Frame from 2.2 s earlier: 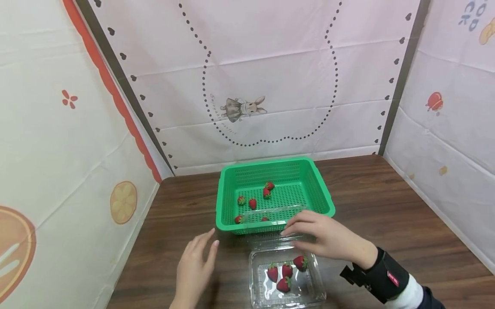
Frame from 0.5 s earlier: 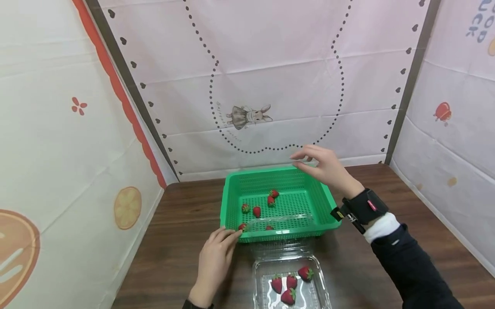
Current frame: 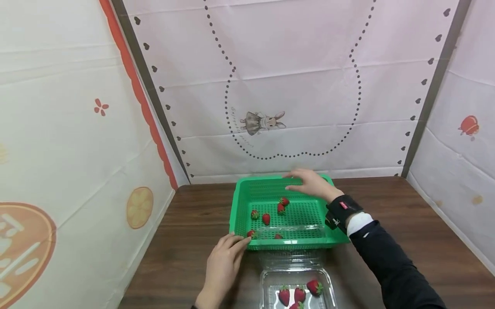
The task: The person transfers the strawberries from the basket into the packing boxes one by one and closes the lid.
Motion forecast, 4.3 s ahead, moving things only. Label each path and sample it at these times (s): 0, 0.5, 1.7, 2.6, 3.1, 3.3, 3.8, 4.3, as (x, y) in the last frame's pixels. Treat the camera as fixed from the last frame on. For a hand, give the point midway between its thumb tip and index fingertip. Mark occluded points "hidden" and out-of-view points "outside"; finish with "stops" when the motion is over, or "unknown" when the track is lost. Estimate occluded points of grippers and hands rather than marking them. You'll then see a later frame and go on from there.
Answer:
red strawberry: (281, 209) (281, 209) (287, 213) (291, 209) (302, 190) (306, 182) (320, 169) (311, 207)
left hand: (239, 242) (239, 244) (239, 243) (239, 243) (238, 246) (238, 255) (244, 273) (252, 285)
right hand: (274, 184) (270, 203) (274, 215) (277, 212) (287, 192) (293, 184) (305, 173) (296, 210)

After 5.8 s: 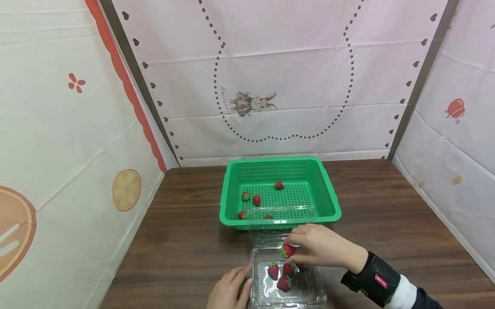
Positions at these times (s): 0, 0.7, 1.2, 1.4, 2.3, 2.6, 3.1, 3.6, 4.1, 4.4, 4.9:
red strawberry: (288, 251) (285, 274) (276, 278) (269, 287) stops
left hand: (243, 270) (243, 270) (243, 270) (243, 270) (242, 270) (242, 268) (232, 251) (232, 223) stops
right hand: (276, 254) (277, 276) (274, 277) (274, 277) (275, 276) (274, 272) (264, 254) (262, 214) (274, 186) (278, 174) (273, 169)

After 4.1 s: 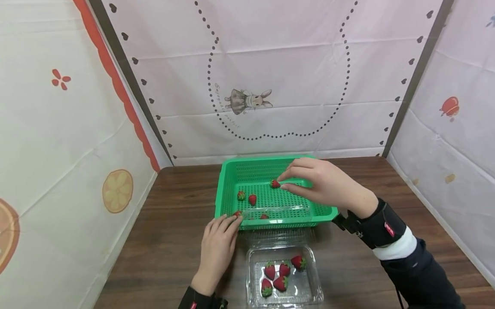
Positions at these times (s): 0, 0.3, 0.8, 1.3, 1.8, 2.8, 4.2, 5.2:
red strawberry: (275, 184) (275, 184) (275, 184) (275, 184) (276, 187) (279, 186) (287, 177) (292, 154)
left hand: (231, 223) (231, 223) (231, 225) (232, 225) (231, 225) (231, 225) (232, 224) (235, 253)
right hand: (272, 187) (276, 175) (270, 169) (263, 180) (261, 191) (265, 189) (271, 179) (273, 158)

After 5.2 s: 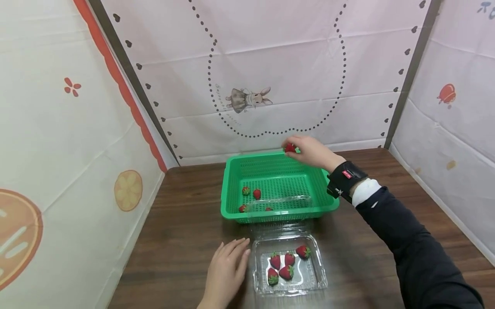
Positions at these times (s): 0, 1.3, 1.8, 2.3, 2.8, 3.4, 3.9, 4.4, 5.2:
red strawberry: (290, 148) (281, 194) (275, 223) (276, 256) (278, 261) (279, 265) stops
left hand: (240, 244) (247, 265) (247, 265) (246, 265) (246, 265) (246, 264) (246, 264) (245, 264) (221, 230)
right hand: (273, 152) (267, 198) (262, 229) (263, 260) (267, 264) (266, 267) (266, 266) (266, 266) (256, 230)

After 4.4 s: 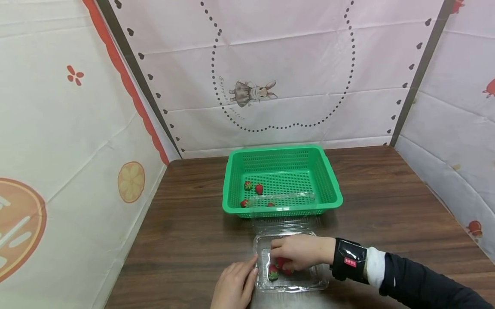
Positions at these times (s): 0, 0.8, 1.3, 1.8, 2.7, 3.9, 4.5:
left hand: (247, 261) (223, 226) (228, 212) stops
right hand: (268, 263) (258, 227) (258, 189) (259, 169) (255, 172) (258, 205) (260, 207)

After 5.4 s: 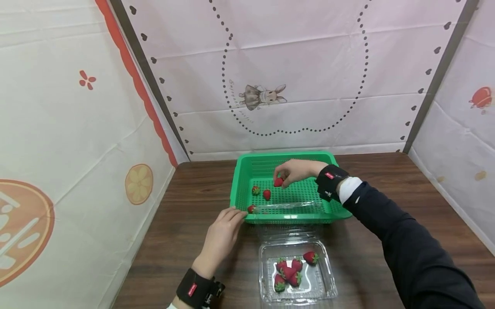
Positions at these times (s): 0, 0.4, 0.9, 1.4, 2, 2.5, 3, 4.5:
red strawberry: (278, 182) (283, 166) (294, 171) (304, 189) (308, 203) (308, 232) (310, 264) (311, 283)
left hand: (236, 216) (236, 216) (236, 216) (236, 216) (248, 238) (253, 245) stops
right hand: (269, 185) (271, 172) (282, 175) (292, 192) (295, 206) (295, 235) (299, 265) (301, 283)

